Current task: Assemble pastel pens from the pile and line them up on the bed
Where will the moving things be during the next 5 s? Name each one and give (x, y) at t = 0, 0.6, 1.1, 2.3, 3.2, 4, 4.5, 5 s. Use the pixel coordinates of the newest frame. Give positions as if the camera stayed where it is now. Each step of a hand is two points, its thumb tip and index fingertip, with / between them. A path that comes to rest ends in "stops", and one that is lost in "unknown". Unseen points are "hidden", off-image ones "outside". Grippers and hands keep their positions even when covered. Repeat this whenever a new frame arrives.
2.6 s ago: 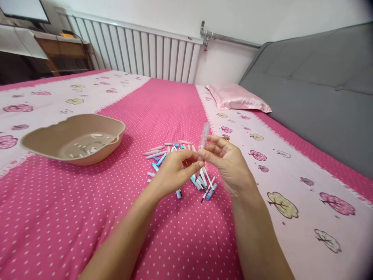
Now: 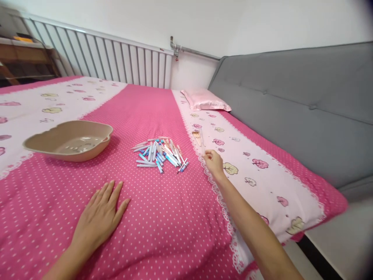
pale pink pen: (203, 144) (218, 155) (218, 158) (214, 158) stops
right hand: (203, 155)/(203, 153) (220, 162)/(223, 160) (219, 163)/(223, 160) (218, 162)/(220, 161) (212, 168)/(214, 166) (213, 168)/(213, 168) (211, 166)/(213, 159) (207, 166)/(207, 159)

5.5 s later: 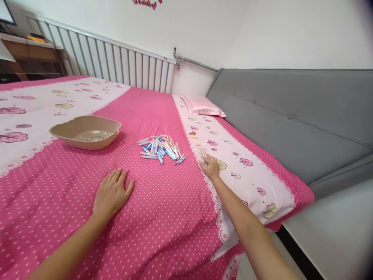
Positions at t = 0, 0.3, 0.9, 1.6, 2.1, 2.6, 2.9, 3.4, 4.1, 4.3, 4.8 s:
right hand: (201, 162)/(202, 156) (202, 162)/(202, 157) (208, 161)/(210, 153) (212, 161)/(213, 157) (213, 161)/(213, 156) (214, 160)/(214, 157) (211, 158)/(213, 153) (177, 144)/(176, 140) (177, 150)/(178, 149) (178, 150)/(178, 147) (181, 158)/(180, 156)

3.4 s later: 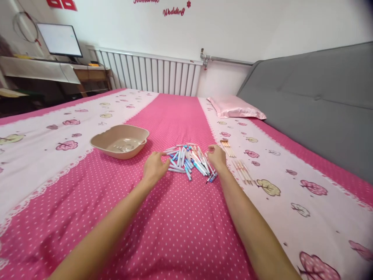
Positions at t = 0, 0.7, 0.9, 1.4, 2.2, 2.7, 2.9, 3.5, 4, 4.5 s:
white pen refill: hidden hidden hidden (208, 160) (216, 136) (214, 137) (212, 137) (196, 139) (166, 137) hidden
translucent pale blue pen barrel: hidden hidden hidden (179, 153) (199, 156) (201, 155) (202, 155) (194, 147) (167, 142) (171, 152)
left hand: (168, 159)/(166, 155) (181, 156)/(178, 156) (182, 157)/(179, 159) (180, 155)/(179, 155) (198, 158)/(201, 156) (200, 158)/(202, 157) (201, 158)/(203, 158) (194, 149)/(195, 148) (168, 145)/(169, 146) (177, 159)/(175, 160)
right hand: (208, 152)/(207, 148) (207, 159)/(208, 157) (208, 159)/(208, 156) (213, 170)/(211, 167) (217, 135)/(215, 133) (214, 137)/(216, 128) (213, 139)/(217, 124) (207, 144)/(206, 129) (198, 156)/(193, 150) (195, 160)/(189, 155)

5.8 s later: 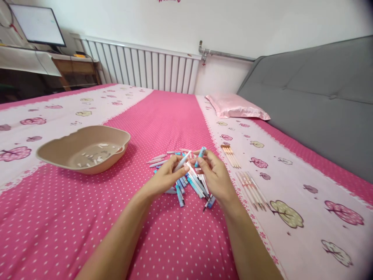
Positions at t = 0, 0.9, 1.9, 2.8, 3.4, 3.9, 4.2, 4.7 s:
white pen refill: (186, 157) (193, 165) hidden hidden hidden hidden hidden hidden
translucent pale blue pen barrel: (180, 165) (185, 168) (192, 169) (196, 170) (195, 173) (195, 181) stops
light blue pen cap: (200, 156) (213, 157) (210, 157) (206, 154) (205, 155) (201, 155) stops
left hand: (193, 167)/(193, 163) (192, 168)/(193, 174) (196, 172)/(198, 176) (201, 174)/(202, 177) (201, 175)/(203, 179) (202, 177)/(202, 180) (202, 178)/(205, 181) (201, 177)/(206, 181)
right hand: (197, 157)/(192, 152) (212, 155)/(213, 155) (204, 159)/(203, 157) (199, 162)/(198, 155) (198, 163)/(199, 157) (203, 156)/(197, 150) (198, 162)/(197, 152) (200, 161)/(197, 150)

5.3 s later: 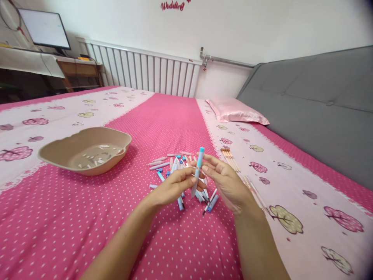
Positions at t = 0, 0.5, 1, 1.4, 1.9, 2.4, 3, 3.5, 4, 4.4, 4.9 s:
translucent pale blue pen barrel: (195, 184) (196, 184) (198, 187) (198, 174) (197, 172) (201, 173) (151, 155) (154, 165) (156, 163) (155, 170) (165, 166)
light blue pen cap: (200, 159) (201, 159) (201, 158) (202, 154) (196, 151) (204, 154) (151, 137) (163, 161) (165, 159) (166, 166) (174, 154)
left hand: (201, 180)/(207, 180) (202, 179)/(209, 183) (203, 181)/(211, 189) (207, 176)/(206, 174) (204, 176)/(193, 173) (207, 174)/(204, 179) (155, 155)/(155, 152) (155, 170)/(159, 168) (156, 167)/(157, 167) (155, 174)/(156, 175) (181, 171)/(181, 171)
right hand: (201, 164)/(198, 155) (198, 169)/(199, 158) (199, 169)/(192, 158) (196, 163)/(195, 158) (193, 160)/(192, 154) (200, 164)/(199, 157) (197, 176)/(193, 166) (190, 180)/(186, 171) (189, 178)/(186, 168) (187, 179)/(182, 169) (180, 171)/(180, 163)

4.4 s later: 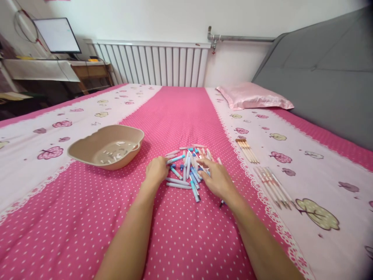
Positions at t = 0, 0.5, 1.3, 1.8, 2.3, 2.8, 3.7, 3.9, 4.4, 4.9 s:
translucent pale blue pen barrel: (168, 163) (178, 158) (193, 163) (199, 159) (202, 166) (195, 154) (209, 146) (208, 148) (252, 139) (264, 149)
light blue pen cap: (178, 158) (186, 145) (207, 155) (211, 154) (207, 145) (188, 134) (206, 124) (206, 125) (251, 122) (258, 139)
small blue pen topper: hidden (196, 158) (225, 145) (223, 149) (210, 131) (183, 118) (205, 108) (204, 110) (250, 109) (255, 131)
left hand: (168, 166)/(170, 167) (195, 162)/(195, 162) (210, 163)/(207, 173) (204, 156)/(203, 168) (211, 156)/(213, 160) (200, 144)/(201, 145) (197, 148)/(197, 146) (198, 148)/(198, 147) (235, 185)/(229, 169) (242, 211)/(241, 204)
right hand: (200, 171)/(195, 161) (194, 163)/(193, 154) (224, 150)/(223, 142) (226, 152)/(220, 147) (225, 149)/(230, 138) (197, 168)/(199, 164) (207, 158)/(208, 155) (206, 158)/(208, 156) (250, 148)/(252, 146) (266, 148)/(271, 148)

